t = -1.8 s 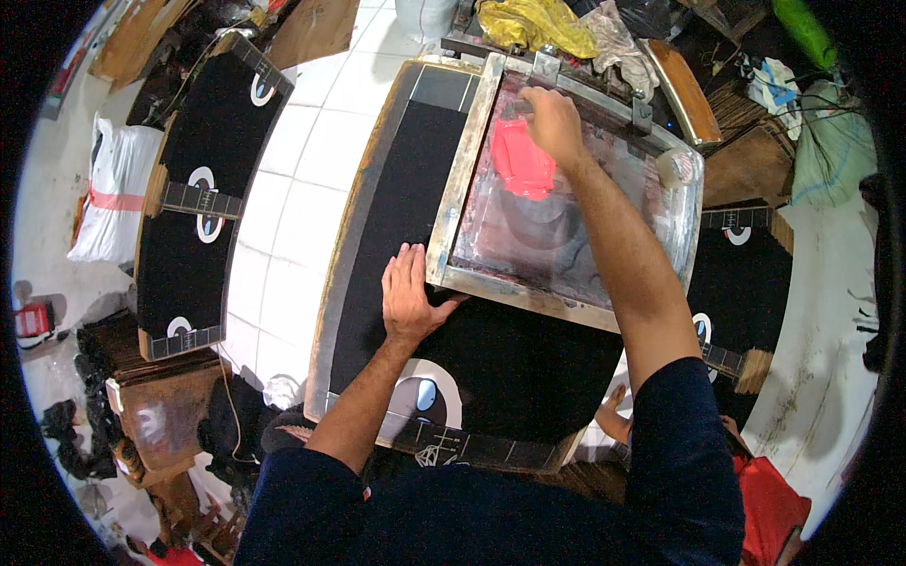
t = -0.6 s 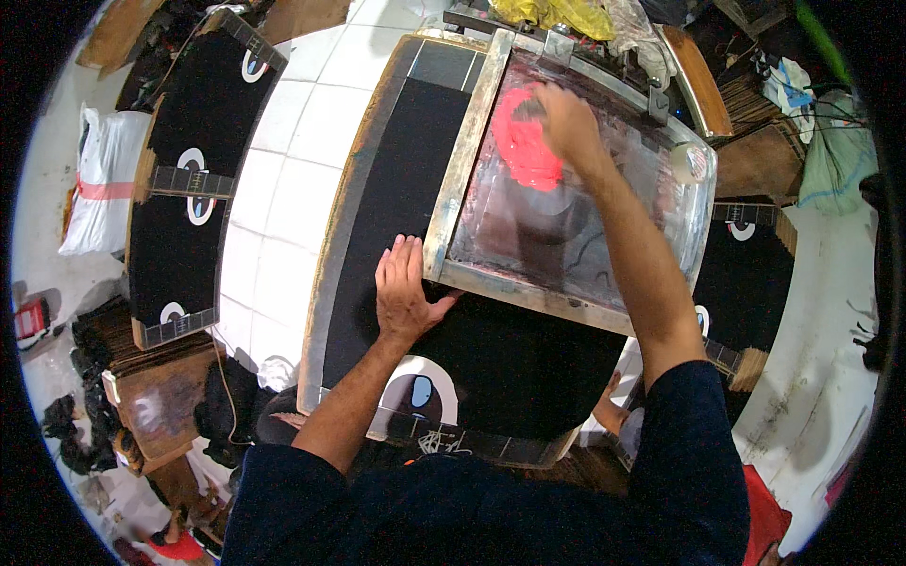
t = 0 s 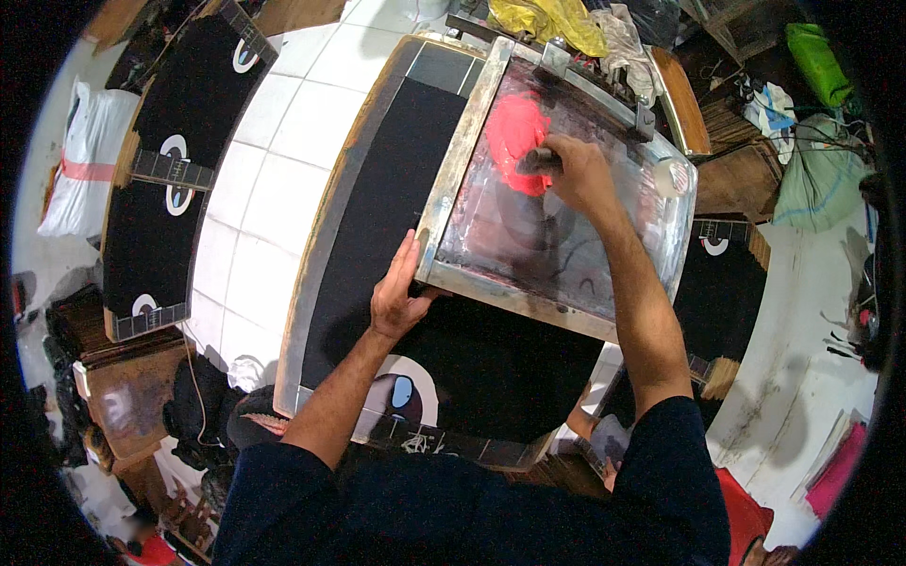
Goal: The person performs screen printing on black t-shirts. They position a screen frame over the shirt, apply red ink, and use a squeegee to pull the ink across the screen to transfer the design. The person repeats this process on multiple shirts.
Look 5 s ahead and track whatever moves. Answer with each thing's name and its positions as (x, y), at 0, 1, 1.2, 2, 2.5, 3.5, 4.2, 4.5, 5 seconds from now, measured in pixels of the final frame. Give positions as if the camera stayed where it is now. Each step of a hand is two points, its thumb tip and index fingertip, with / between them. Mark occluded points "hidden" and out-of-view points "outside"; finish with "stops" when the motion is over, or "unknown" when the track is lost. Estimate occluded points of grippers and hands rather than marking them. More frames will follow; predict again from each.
screen printing frame with red ink: (558, 187) (566, 196) (595, 199) (687, 77) (688, 67) (713, 76) (714, 86) (746, 138) (728, 149)
small dark squeegee: (541, 161) (541, 235) (577, 240) (791, 35) (797, 35) hidden hidden hidden hidden
board with black printed shirt fabric: hidden hidden hidden (354, 258) (351, 259) (391, 310) (426, 251) (479, 289) (468, 282)
left hand: (444, 287)/(417, 238) (452, 281)/(431, 233) (472, 269)/(439, 206) (333, 378)/(333, 366) (306, 388)/(303, 378) (508, 518)/(519, 493) (257, 362)/(269, 381) (299, 341)/(300, 354) (311, 365)/(282, 347)
right hand: (549, 164)/(543, 146) (548, 251)/(551, 219) (577, 252)/(597, 219) (792, 41)/(811, 44) unknown

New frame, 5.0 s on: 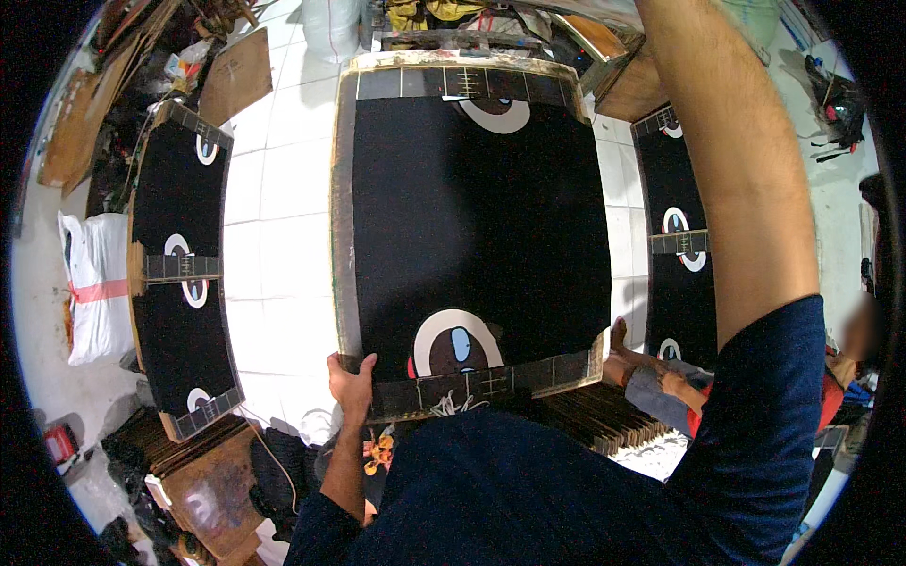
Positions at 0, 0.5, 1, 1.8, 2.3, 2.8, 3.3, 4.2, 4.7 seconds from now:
screen printing frame with red ink: (584, 19) (573, 33) (561, 48) (505, 123) (505, 123) (505, 123) (505, 123) (536, 52) outside
small dark squeegee: hidden hidden outside (456, 81) (453, 76) (476, 97) (460, 81) (552, 1) outside
board with black printed shirt fabric: (474, 233) (470, 229) (456, 214) stops
left hand: (370, 355)/(339, 353) (369, 343)/(335, 344) (416, 203)/(382, 183) (451, 239)/(408, 203) (452, 241)/(410, 202) (451, 232)/(414, 195) (446, 234)/(416, 197) (421, 134)/(373, 82) (389, 377)/(391, 379)
right hand: outside outside outside (464, 90)/(454, 78) (467, 83)/(455, 68) (488, 103)/(478, 88) (471, 88)/(462, 74) (552, 14)/outside outside

